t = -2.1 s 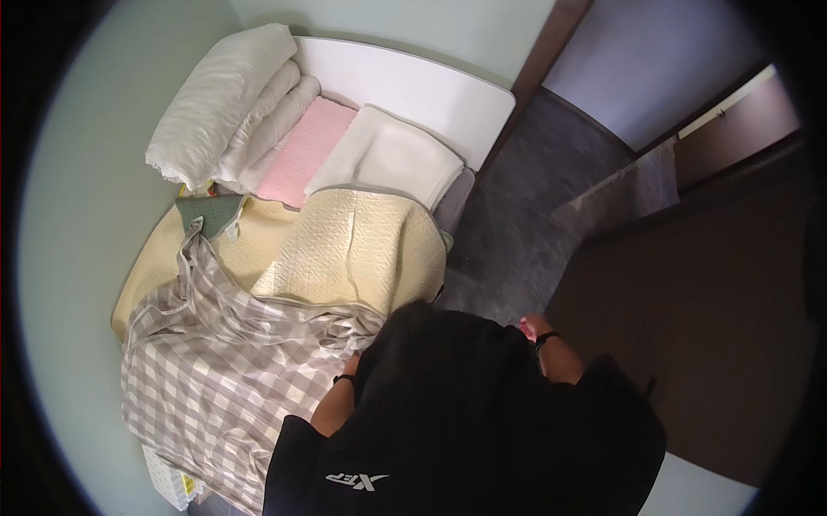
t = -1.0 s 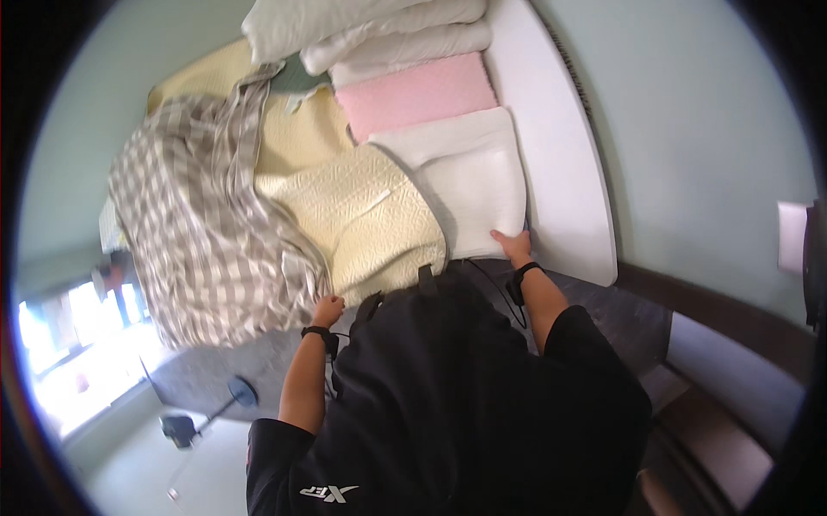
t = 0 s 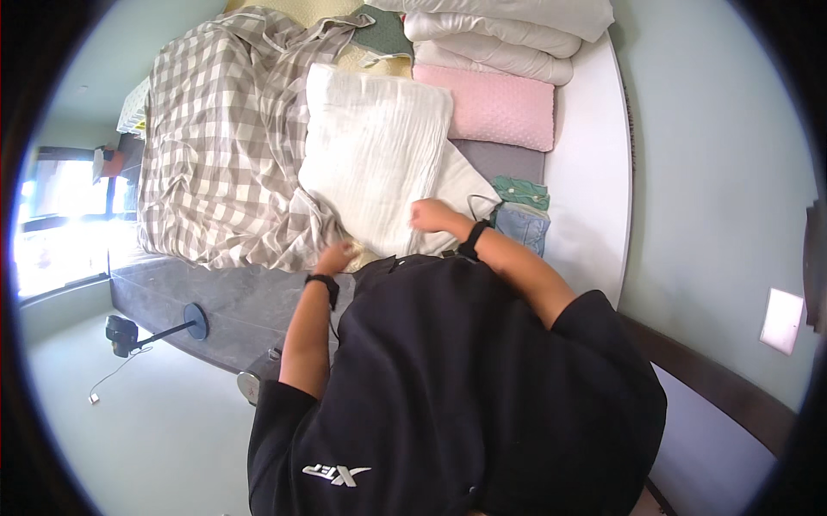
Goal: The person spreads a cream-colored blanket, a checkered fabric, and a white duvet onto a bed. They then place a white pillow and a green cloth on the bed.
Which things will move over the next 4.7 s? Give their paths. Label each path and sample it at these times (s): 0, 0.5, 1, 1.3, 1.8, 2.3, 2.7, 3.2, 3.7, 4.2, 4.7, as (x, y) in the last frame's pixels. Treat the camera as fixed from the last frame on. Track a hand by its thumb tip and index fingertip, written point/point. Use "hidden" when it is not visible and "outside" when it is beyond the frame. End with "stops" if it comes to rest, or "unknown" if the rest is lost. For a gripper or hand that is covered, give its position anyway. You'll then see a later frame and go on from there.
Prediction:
cream-white muslin blanket: (379, 157) (380, 161) (382, 152) (399, 136) (377, 145) (395, 197) (400, 190) (402, 180) (345, 204) (351, 195) (307, 184)
left hand: (356, 254)/(348, 251) (336, 293)/(332, 297) (334, 225)/(313, 210) (343, 230)/(336, 232) (382, 256)/(386, 256) (325, 323)/(330, 326) (322, 221)/(305, 209) (312, 192)/(320, 200) (213, 251)/(221, 259) (235, 237)/(237, 238) (248, 232)/(246, 227)
right hand: (410, 226)/(416, 222) (486, 213)/(492, 218) (430, 166)/(428, 166) (487, 89)/(481, 87) (336, 241)/(337, 242) (442, 260)/(447, 261) (390, 244)/(396, 242) (331, 231)/(341, 220) (509, 172)/(508, 170) (492, 175)/(498, 173) (271, 217)/(286, 234)

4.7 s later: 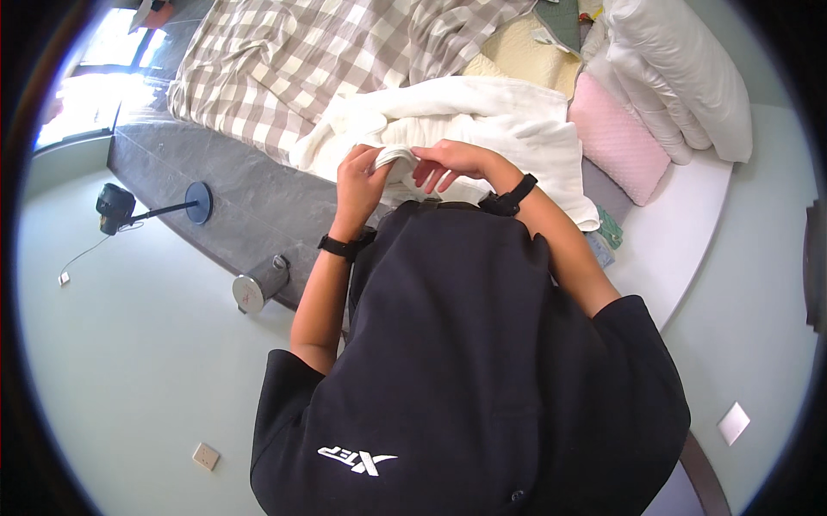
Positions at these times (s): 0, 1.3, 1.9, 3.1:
cream-white muslin blanket: (452, 129) (461, 114) (404, 107) (422, 138)
left hand: (391, 159)/(387, 151) outside (183, 130)/(187, 136) (337, 106)/(340, 91)
right hand: (418, 152)/(421, 175) (654, 313)/(658, 314) (544, 307)/(545, 309) (466, 296)/(481, 279)

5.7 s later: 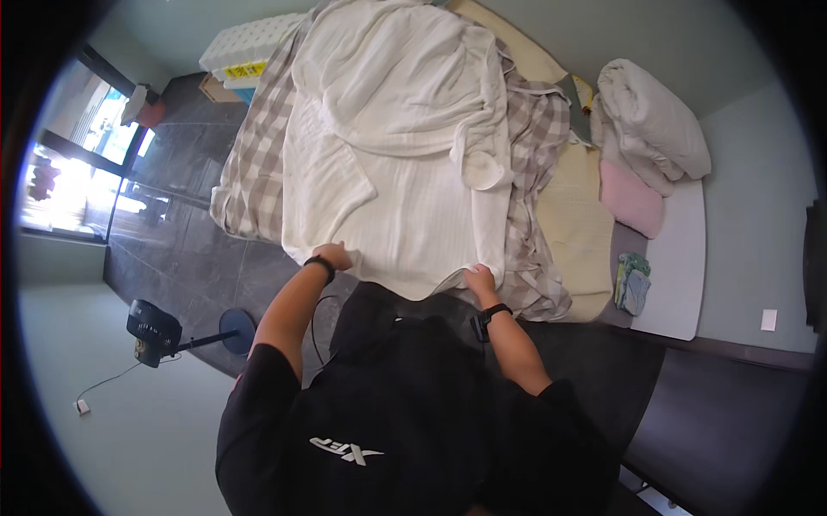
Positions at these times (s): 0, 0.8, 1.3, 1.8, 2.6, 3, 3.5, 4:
cream-white muslin blanket: (394, 148) (396, 156) (381, 155) (412, 152) (425, 135) (512, 176) (469, 205) (432, 168)
left hand: (344, 258)/(341, 255) (276, 221)/(271, 220) (263, 309)/(261, 309) (315, 306)/(313, 313) (482, 192)/(487, 194) (573, 224)/(560, 216) (552, 294)/(542, 286) (412, 296)/(412, 297)
right hand: (466, 271)/(472, 270) (444, 264)/(444, 271) (446, 230)/(451, 234) (512, 204)/(512, 204) (488, 272)/(486, 261) (611, 277)/(612, 279) (621, 338)/(622, 344) (521, 231)/(524, 226)

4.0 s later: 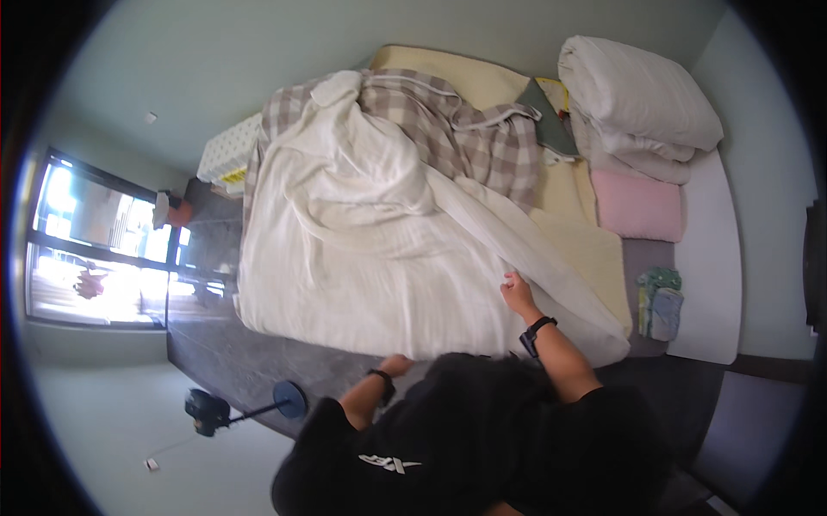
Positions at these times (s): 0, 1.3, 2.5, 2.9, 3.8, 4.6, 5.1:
cream-white muslin blanket: (394, 245) (406, 278) (409, 290) (398, 283) (442, 222) (423, 237) (411, 248)
left hand: (409, 365)/(412, 365) (421, 314)/(420, 321) (425, 296)/(425, 293) (485, 339)/(497, 329) (402, 299)/(395, 291) (372, 203)/(366, 198) (365, 204)/(363, 191)
right hand: (504, 285)/(508, 278) (560, 338)/(558, 336) (600, 401)/(599, 405) (462, 296)/(457, 298) (597, 8)/outside (568, 356)/(570, 362) (501, 298)/(501, 297)

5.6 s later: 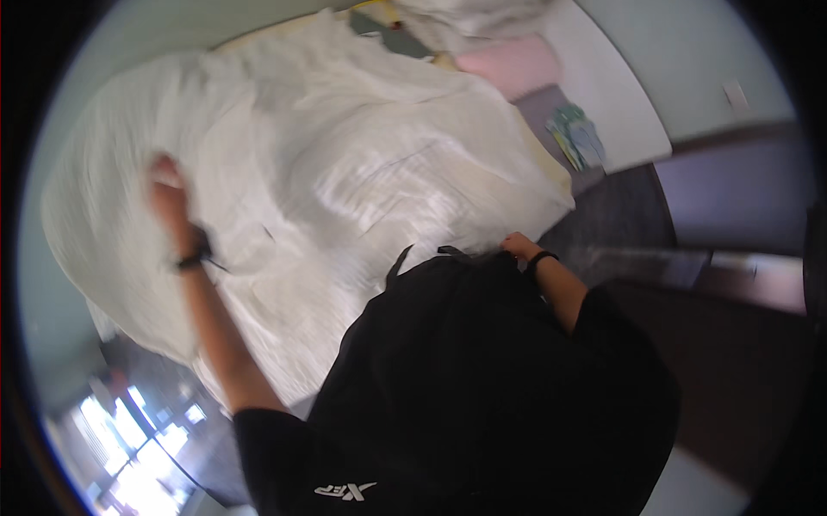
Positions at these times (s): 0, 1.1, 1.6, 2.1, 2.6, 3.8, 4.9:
cream-white muslin blanket: (304, 193) (339, 181) stops
folded blue denim garment: (585, 142) (585, 142) (585, 142) (577, 143) (536, 188) (571, 128) (571, 128)
thick white duvet: (472, 18) (472, 18) (472, 18) (472, 18) (472, 18) (472, 18) (513, 21)
left hand: (185, 169)/(177, 166) (413, 297)/(408, 294) (497, 245)/(493, 253) (555, 157)/(549, 153) (520, 197)/(513, 186) (458, 151)/(439, 144) (527, 116)/(516, 119)
right hand: (502, 244)/(500, 245) (576, 221)/(576, 226) (572, 165)/(575, 172) (587, 178)/(583, 177) (572, 205)/(568, 205) (523, 209)/(525, 211) (563, 121)/(544, 126)

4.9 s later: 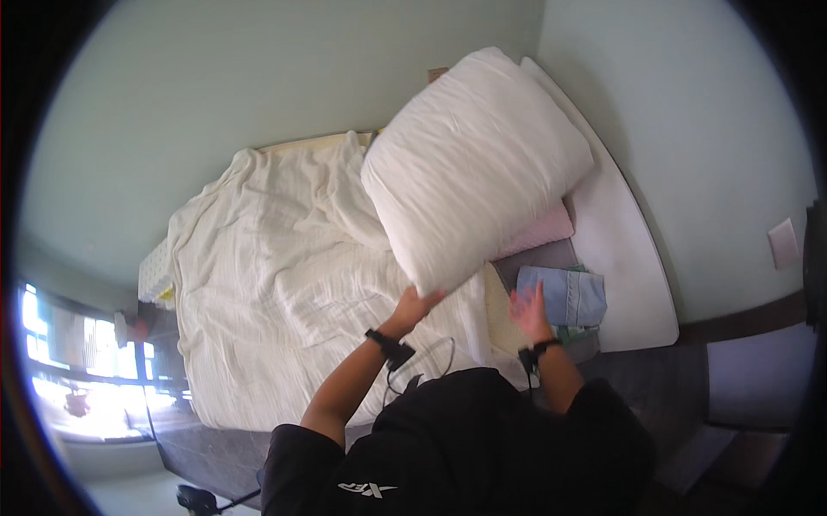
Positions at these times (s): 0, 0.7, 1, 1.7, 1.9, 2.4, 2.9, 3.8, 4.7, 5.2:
thick white duvet: (472, 168) (365, 240) (377, 234) (374, 228) (376, 223) (347, 251) (316, 265) (316, 265) (320, 286) (274, 317)
left hand: (445, 290)/(442, 290) (333, 398)/(340, 401) (348, 443)/(353, 453) (383, 317)/(396, 298) (394, 323)/(397, 316) (172, 357)/(169, 353) (364, 435)/(370, 436) (341, 496)/(343, 495) (267, 498)/(266, 500) (164, 352)/(183, 359)
right hand: (540, 287)/(523, 290) (313, 436)/(303, 432) (399, 352)/(399, 350) (454, 394)/(460, 392) (464, 394)/(469, 396) (474, 343)/(475, 347) (446, 368)/(448, 372) (382, 411)/(389, 415) (248, 368)/(254, 366) (176, 400)/(171, 387)

